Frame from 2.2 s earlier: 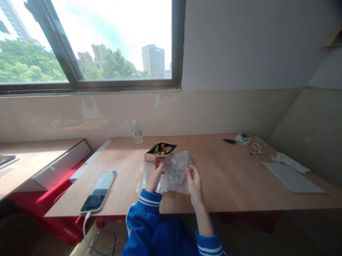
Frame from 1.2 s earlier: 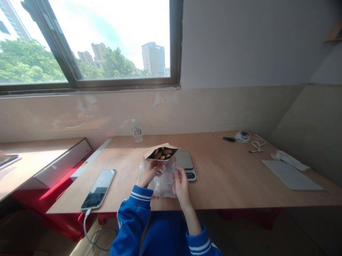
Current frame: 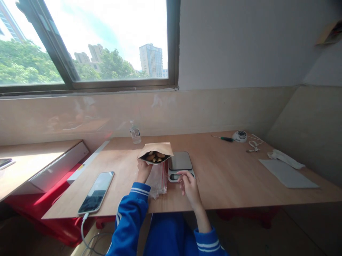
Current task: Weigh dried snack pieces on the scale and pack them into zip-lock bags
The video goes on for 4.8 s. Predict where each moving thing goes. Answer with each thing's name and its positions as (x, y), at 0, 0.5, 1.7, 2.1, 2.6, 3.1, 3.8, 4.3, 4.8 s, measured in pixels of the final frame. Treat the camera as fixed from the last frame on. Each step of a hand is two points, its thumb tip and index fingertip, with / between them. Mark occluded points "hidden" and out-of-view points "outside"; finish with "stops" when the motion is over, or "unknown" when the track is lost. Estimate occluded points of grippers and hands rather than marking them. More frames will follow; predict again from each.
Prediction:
left hand: (152, 161)/(147, 153) (153, 166)/(152, 160) (140, 163)/(137, 159) (141, 164)/(139, 160) (140, 165)/(141, 161) (139, 164)/(138, 160) (136, 168)/(134, 165) (148, 175)/(146, 173) (156, 170)/(147, 170)
right hand: (181, 176)/(177, 175) (192, 179)/(188, 177) (174, 168)/(170, 164) (169, 166)/(168, 164) (202, 172)/(195, 171) (197, 176)/(189, 174) (215, 171)/(209, 170) (211, 170)/(206, 168) (211, 170)/(206, 167)

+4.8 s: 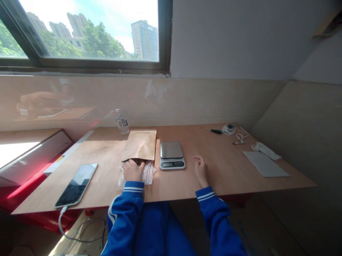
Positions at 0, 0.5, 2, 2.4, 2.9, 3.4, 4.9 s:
handful of brown dried snack pieces: hidden (141, 166) (169, 149) stops
oval brown dried snack slice: hidden hidden (177, 137) (177, 136) (184, 140) (179, 149) (177, 150)
left hand: (142, 162)/(134, 162) (144, 170)/(136, 172) (145, 160)/(147, 159) (135, 164)/(134, 159) unknown
right hand: (197, 162)/(193, 159) (197, 161)/(193, 159) (195, 153)/(192, 149) (181, 136)/(178, 134) (182, 139)/(183, 140) (180, 151)/(180, 150) (187, 148)/(184, 148)

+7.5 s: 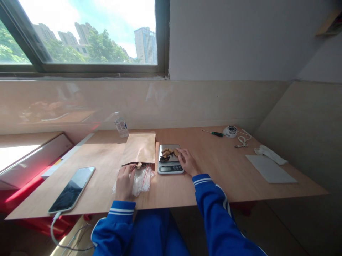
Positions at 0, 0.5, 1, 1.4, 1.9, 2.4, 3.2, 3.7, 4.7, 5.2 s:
bundle of clear zip-lock bags: (139, 181) (139, 181) (139, 181) (139, 181) (139, 181) (139, 181) (127, 185) (123, 185) stops
clear zip-lock bag with red seal: hidden hidden hidden hidden hidden hidden (137, 181) (145, 191) (167, 173) (170, 173)
pale dried snack slices: (138, 166) (171, 159) (172, 155) stops
left hand: (135, 168)/(136, 166) (170, 162)/(172, 161) (174, 157)/(176, 157) (171, 158)/(173, 150) (156, 158)/(158, 156) (141, 172)/(143, 170) (139, 182)/(138, 186) (144, 185)/(142, 191) (159, 176)/(160, 164) (160, 176)/(162, 177)
right hand: (180, 156)/(177, 148) (182, 154)/(181, 149) (185, 153)/(184, 149) (185, 152)/(183, 150) (185, 152)/(183, 151) (184, 153)/(180, 150) (186, 158)/(185, 156) (150, 179)/(150, 181) (175, 174)/(175, 188) (179, 165)/(181, 173)

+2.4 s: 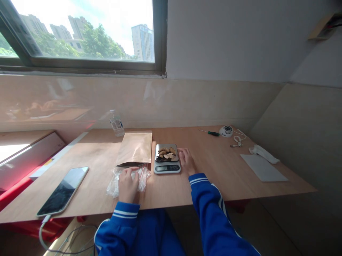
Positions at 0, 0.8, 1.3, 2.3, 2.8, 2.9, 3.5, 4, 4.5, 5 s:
bundle of clear zip-lock bags: (126, 181) (124, 183) (118, 186) stops
clear zip-lock bag with red seal: hidden (133, 182) (140, 191) (163, 173) (166, 173) (166, 175) (166, 179) (167, 180) (167, 181) (164, 182)
pale dried snack slices: (169, 156) (169, 156) (169, 156) (169, 156) (169, 156) (169, 156) (168, 156) (160, 155) hidden hidden
left hand: (137, 172)/(139, 170) (134, 182)/(133, 186) (139, 186)/(138, 192) (155, 176)/(156, 164) (156, 176)/(159, 177) (156, 175)/(159, 176) (158, 174)/(161, 173) (159, 172)/(161, 169) (158, 173)/(160, 171) (157, 174)/(160, 172)
right hand: (181, 153)/(177, 150) (183, 157)/(181, 156) (146, 179)/(146, 182) (172, 174)/(171, 188) (176, 165)/(177, 173) (176, 162)/(174, 163) (174, 161)/(168, 157) (168, 158)/(164, 151) (169, 155)/(163, 153) (160, 161)/(158, 158)

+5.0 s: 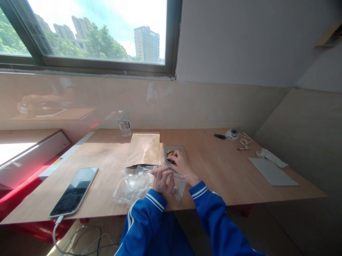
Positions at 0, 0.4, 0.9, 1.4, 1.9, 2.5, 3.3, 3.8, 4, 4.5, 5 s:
dark dried snack pieces: (172, 161) (183, 151) hidden hidden hidden hidden hidden hidden hidden hidden hidden
right hand: (170, 162)/(167, 160) (182, 153)/(182, 153) (180, 152)/(176, 151) (173, 157)/(172, 154) (178, 155)/(176, 149) (187, 162)/(180, 161) (199, 159)/(194, 162) (181, 154)/(179, 149) (181, 156)/(178, 152) (179, 165)/(178, 164) (174, 172)/(186, 186)

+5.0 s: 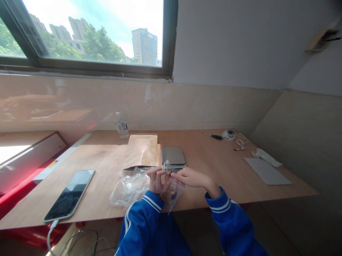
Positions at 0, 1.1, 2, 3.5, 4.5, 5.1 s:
clear zip-lock bag with red seal: (173, 188) (191, 170) (182, 186) (178, 185) stops
handful of brown dried snack pieces: hidden (190, 174) (181, 190) hidden hidden hidden
left hand: (165, 176)/(166, 174) (172, 158)/(175, 158) (163, 174)/(163, 172) (172, 182)/(174, 181) (176, 182)/(178, 181) (176, 183)/(177, 181)
right hand: (171, 173)/(183, 187) (208, 160)/(204, 163) (203, 174)/(200, 172) (180, 183)/(179, 179) (184, 180)/(181, 181) (186, 179)/(181, 183)

